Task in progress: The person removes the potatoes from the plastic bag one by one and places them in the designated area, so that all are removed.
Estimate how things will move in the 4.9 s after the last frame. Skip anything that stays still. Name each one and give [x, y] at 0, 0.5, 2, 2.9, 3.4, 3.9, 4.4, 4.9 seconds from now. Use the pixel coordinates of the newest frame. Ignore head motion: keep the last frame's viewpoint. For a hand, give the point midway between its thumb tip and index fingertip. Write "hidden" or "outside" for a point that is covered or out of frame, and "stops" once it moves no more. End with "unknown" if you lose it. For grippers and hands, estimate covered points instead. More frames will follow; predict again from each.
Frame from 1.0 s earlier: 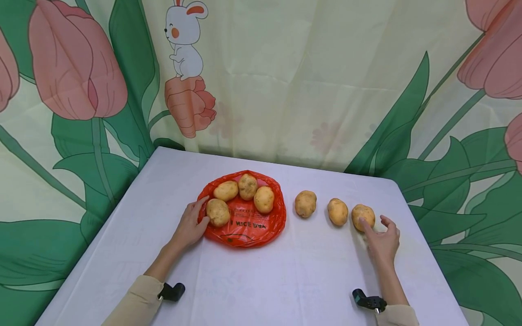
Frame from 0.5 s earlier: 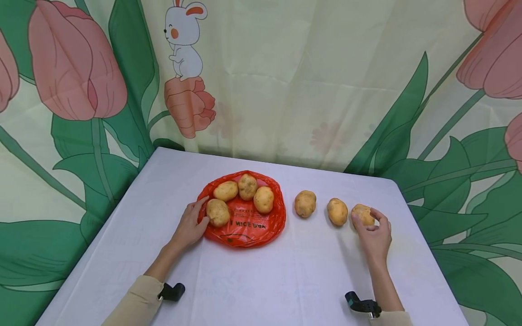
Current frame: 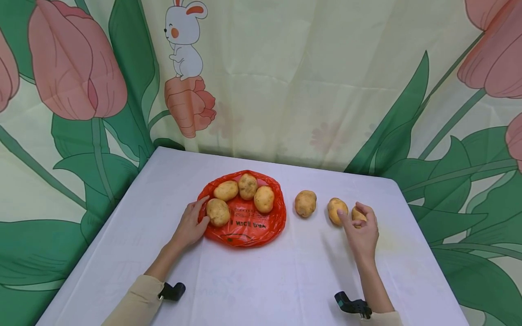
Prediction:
right hand: [352, 208] [339, 207] [289, 206] [268, 204] [266, 201] stops

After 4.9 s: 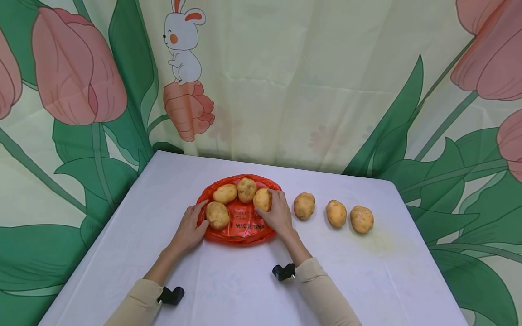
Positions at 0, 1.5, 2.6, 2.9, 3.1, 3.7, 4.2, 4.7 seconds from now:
yellow potato: [263, 201] [262, 203] [266, 212] [270, 217] [273, 220] [287, 225] [296, 229] [297, 231]
right hand: [265, 199] [263, 203] [266, 212] [271, 218] [274, 222] [289, 226] [297, 230] [299, 231]

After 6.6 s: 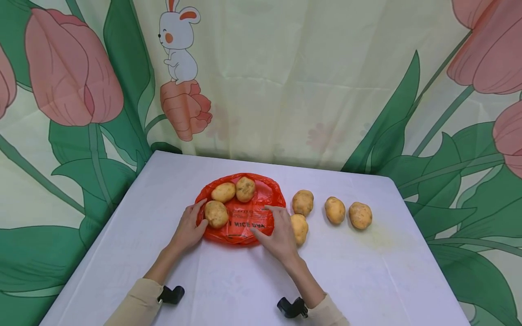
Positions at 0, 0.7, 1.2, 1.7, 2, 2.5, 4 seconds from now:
large tan potato: [216, 214] [216, 214] [216, 214] [216, 214] [216, 213] [216, 214] [227, 217]
right hand: [260, 219] [237, 220] [225, 217] [221, 213] [219, 213] [217, 213] [230, 217]

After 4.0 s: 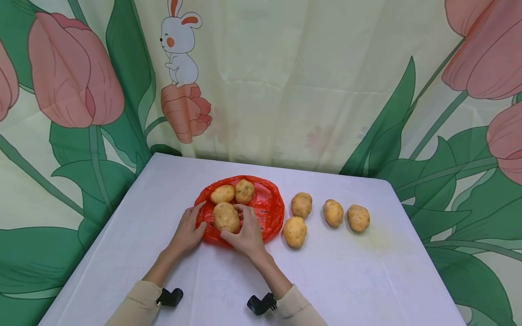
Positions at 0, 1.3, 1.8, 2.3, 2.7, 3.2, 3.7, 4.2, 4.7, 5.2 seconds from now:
large tan potato: [226, 218] [257, 222] [275, 223] [293, 224] [306, 226] [316, 227] [320, 232] [322, 235] stops
right hand: [230, 219] [262, 224] [280, 226] [299, 227] [312, 229] [323, 231] [326, 234] [329, 237] stops

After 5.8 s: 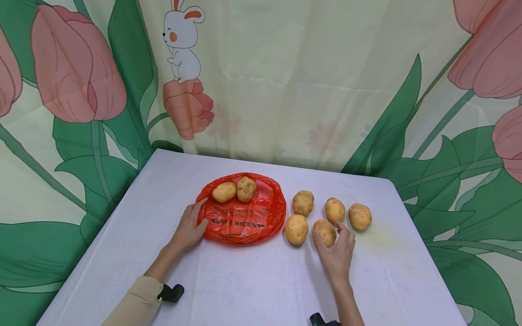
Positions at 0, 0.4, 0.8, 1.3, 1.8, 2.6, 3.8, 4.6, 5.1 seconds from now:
right hand: [329, 229] [311, 220] [291, 214] [269, 207] [259, 202] [251, 193] [247, 187] [248, 190] [250, 195]

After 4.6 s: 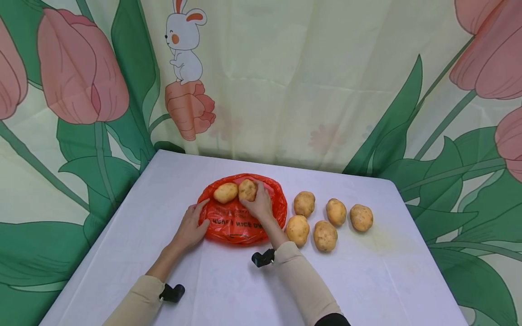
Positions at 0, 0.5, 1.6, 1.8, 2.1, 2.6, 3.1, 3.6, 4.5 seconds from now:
potato with dark spots: [247, 191] [249, 196] [252, 204] [253, 206] [255, 208] [262, 213] [272, 217] [281, 221] [304, 227]
right hand: [250, 190] [251, 195] [253, 205] [254, 207] [257, 210] [264, 215] [273, 220] [283, 224] [307, 231]

